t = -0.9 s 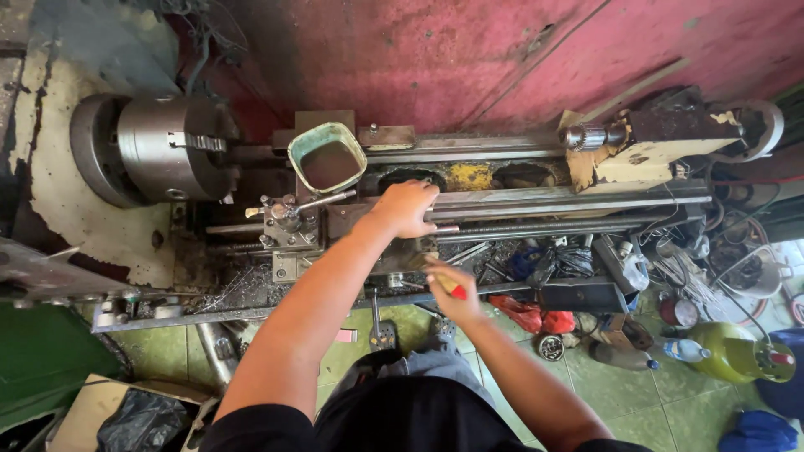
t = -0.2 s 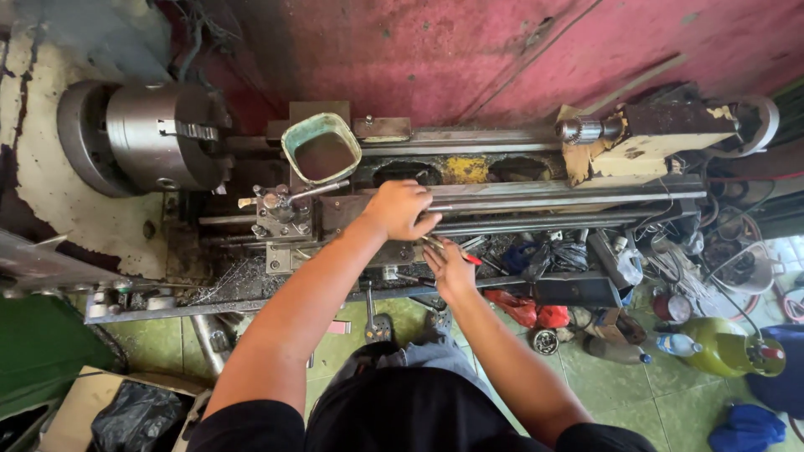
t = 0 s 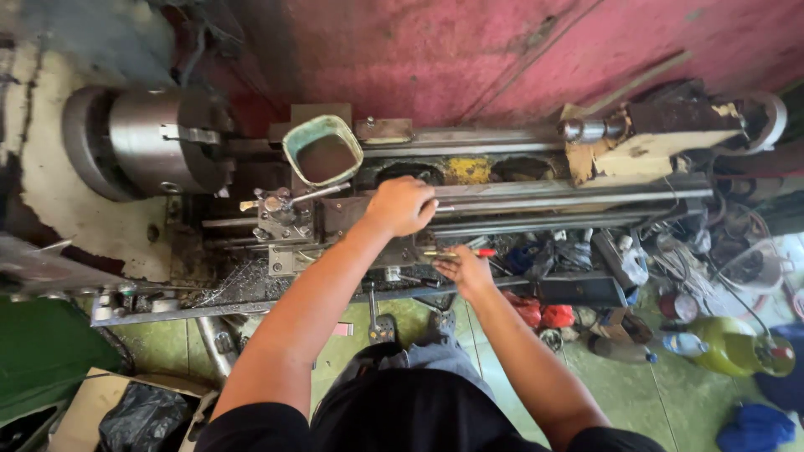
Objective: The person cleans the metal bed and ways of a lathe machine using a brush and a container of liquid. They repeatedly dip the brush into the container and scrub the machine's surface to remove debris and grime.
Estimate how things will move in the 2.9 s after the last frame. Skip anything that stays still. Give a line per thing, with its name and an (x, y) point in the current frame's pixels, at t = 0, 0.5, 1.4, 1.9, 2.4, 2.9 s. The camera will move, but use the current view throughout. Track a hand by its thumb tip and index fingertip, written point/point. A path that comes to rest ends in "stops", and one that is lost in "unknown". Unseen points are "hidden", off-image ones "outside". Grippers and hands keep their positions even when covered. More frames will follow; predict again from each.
right hand: (451, 247)/(452, 249) (450, 248)/(449, 249) (445, 232)/(448, 234) stops

